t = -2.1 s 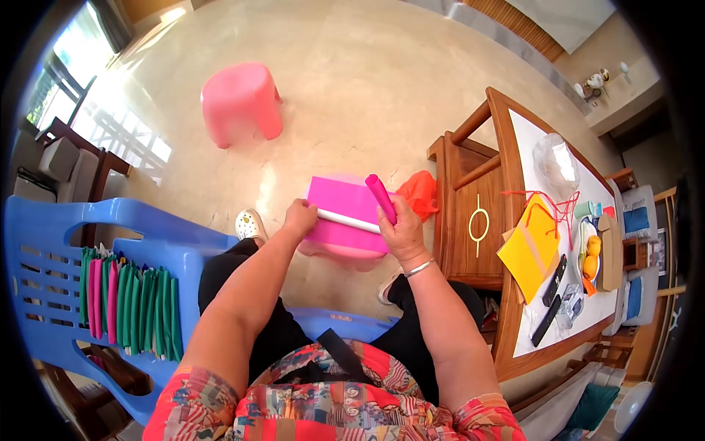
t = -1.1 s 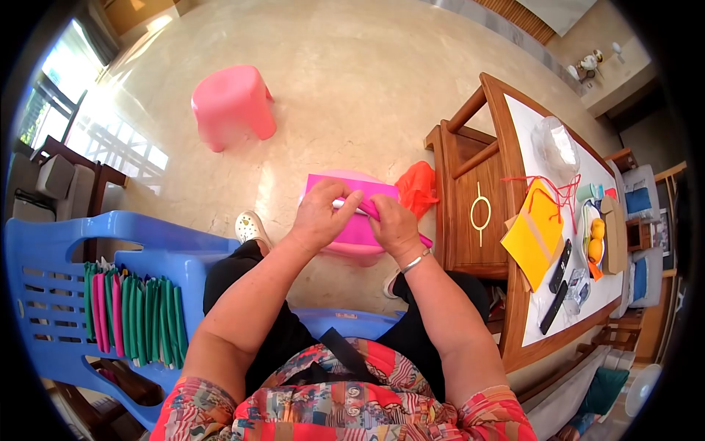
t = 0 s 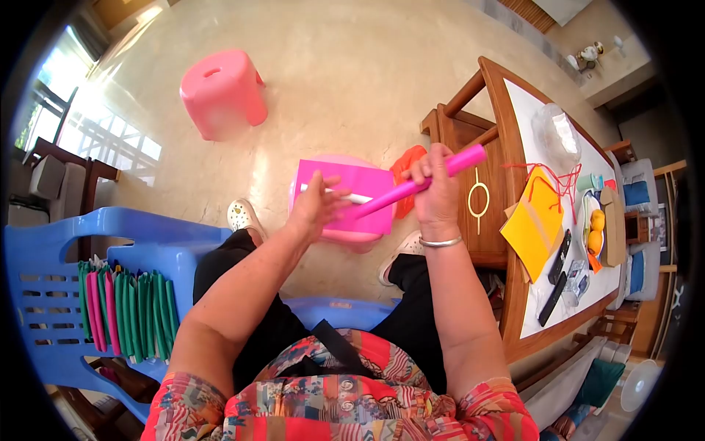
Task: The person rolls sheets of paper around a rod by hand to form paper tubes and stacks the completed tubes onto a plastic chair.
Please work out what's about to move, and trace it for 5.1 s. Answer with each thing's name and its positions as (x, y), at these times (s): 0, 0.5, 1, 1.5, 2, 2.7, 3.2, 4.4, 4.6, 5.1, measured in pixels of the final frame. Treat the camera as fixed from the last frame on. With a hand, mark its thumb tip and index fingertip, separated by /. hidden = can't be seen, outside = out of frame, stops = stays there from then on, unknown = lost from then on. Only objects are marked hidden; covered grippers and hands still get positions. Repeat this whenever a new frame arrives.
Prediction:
pink paper tube: (419, 184) (404, 188) (409, 186) (409, 187) (370, 195) (361, 209) (377, 188) (330, 149) (339, 133) (382, 204)
left hand: (318, 171)/(339, 179) (332, 183)/(363, 192) (322, 176)/(358, 183) (322, 169)/(360, 176) (355, 196)/(357, 160) (344, 201)/(345, 195) (354, 192)/(366, 174) (257, 130)/(262, 135) (273, 145)/(277, 151) (354, 207)/(361, 211)
right hand: (438, 147)/(429, 150) (396, 163)/(394, 166) (415, 157)/(408, 161) (398, 162)/(394, 165) (348, 206)/(348, 192) (343, 219)/(339, 211) (350, 198)/(348, 193) (383, 188)/(386, 185) (380, 184)/(385, 160) (349, 211)/(357, 191)

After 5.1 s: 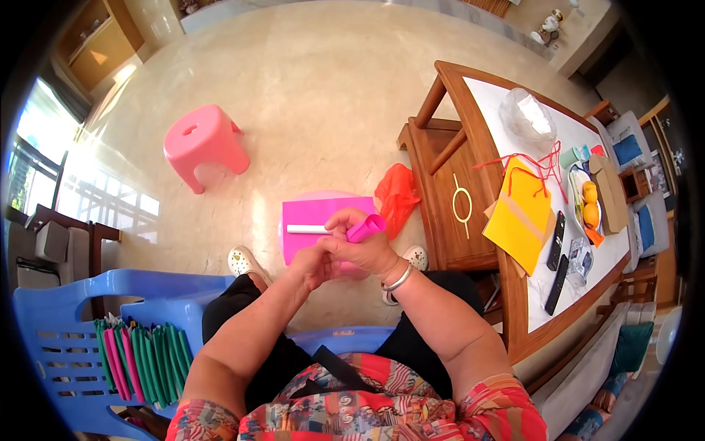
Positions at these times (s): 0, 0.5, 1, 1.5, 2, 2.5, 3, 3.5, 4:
pink paper tube: (358, 233) (354, 224) (346, 235) (335, 237) (303, 180) (310, 190) (222, 216) (133, 368) (128, 356)
left hand: (336, 239)/(343, 242) (317, 236)/(327, 220) (330, 242)/(333, 225) (316, 231)/(312, 230) (237, 186)/(244, 193) (245, 188)/(251, 196) (168, 241)/(178, 242) (126, 397)/(133, 398) (115, 363)/(114, 361)
right hand: (323, 247)/(327, 227) (325, 244)/(328, 236) (327, 253)/(322, 235) (325, 247)/(323, 223) (377, 187)/(378, 181) (368, 195)/(371, 190) (362, 205)/(361, 200) (348, 224)/(348, 220) (358, 219)/(361, 216)

